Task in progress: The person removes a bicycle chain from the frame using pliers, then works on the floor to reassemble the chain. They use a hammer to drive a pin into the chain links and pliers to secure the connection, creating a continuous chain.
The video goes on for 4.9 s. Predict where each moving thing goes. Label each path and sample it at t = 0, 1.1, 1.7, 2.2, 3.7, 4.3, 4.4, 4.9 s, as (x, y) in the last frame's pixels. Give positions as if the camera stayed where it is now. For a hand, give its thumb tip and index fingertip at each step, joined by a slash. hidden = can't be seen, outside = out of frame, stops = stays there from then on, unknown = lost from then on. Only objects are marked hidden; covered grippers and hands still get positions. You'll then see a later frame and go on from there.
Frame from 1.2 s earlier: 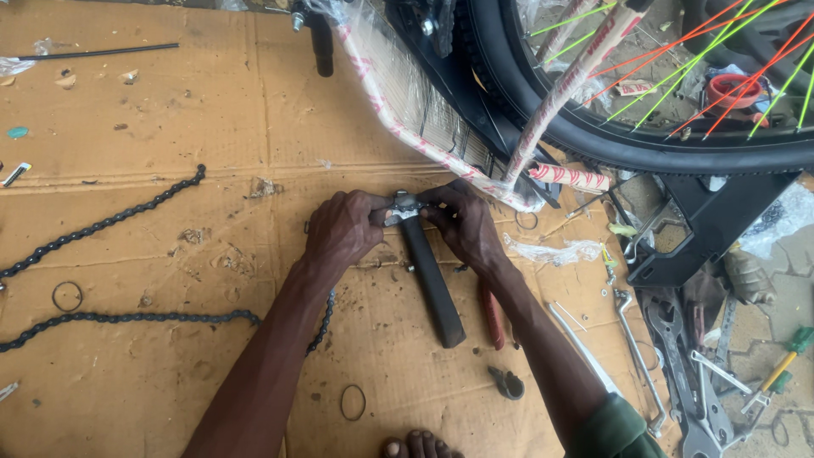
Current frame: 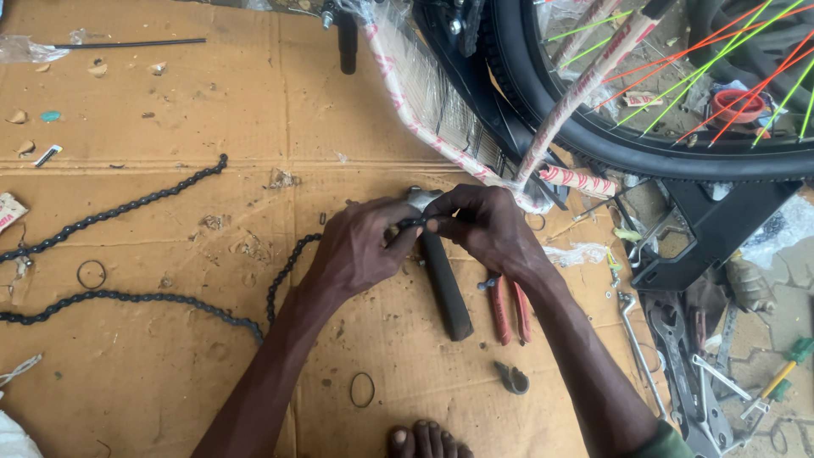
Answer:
bicycle chain: (235, 319) (222, 312) (215, 307) (216, 309) (222, 315) stops
hammer with black handle: (440, 267) (440, 235) (448, 247) (447, 244) (459, 205) stops
left hand: (416, 230)/(419, 216) (387, 223)/(388, 207) (382, 215)/(381, 200) (377, 229)/(379, 215) (392, 230)/(392, 218) (393, 236)/(395, 232) (392, 237)/(396, 234) (389, 235)/(387, 230)
right hand: (431, 226)/(428, 213) (444, 271)/(435, 247) (398, 238)/(394, 225) (418, 235)/(412, 216) (443, 237)/(437, 228) (443, 241)/(435, 230) (442, 241)/(433, 230) (435, 243)/(434, 233)

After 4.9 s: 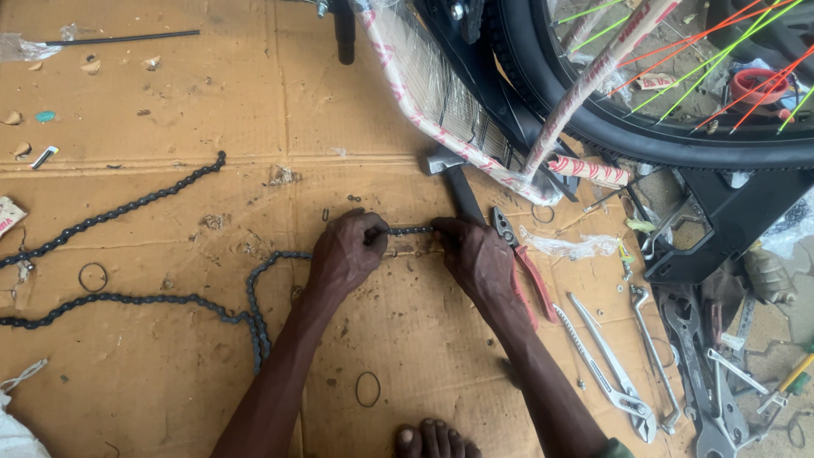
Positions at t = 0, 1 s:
hammer with black handle: (464, 198) (493, 221)
right hand: (440, 237)/(438, 227) (503, 237)/(497, 226)

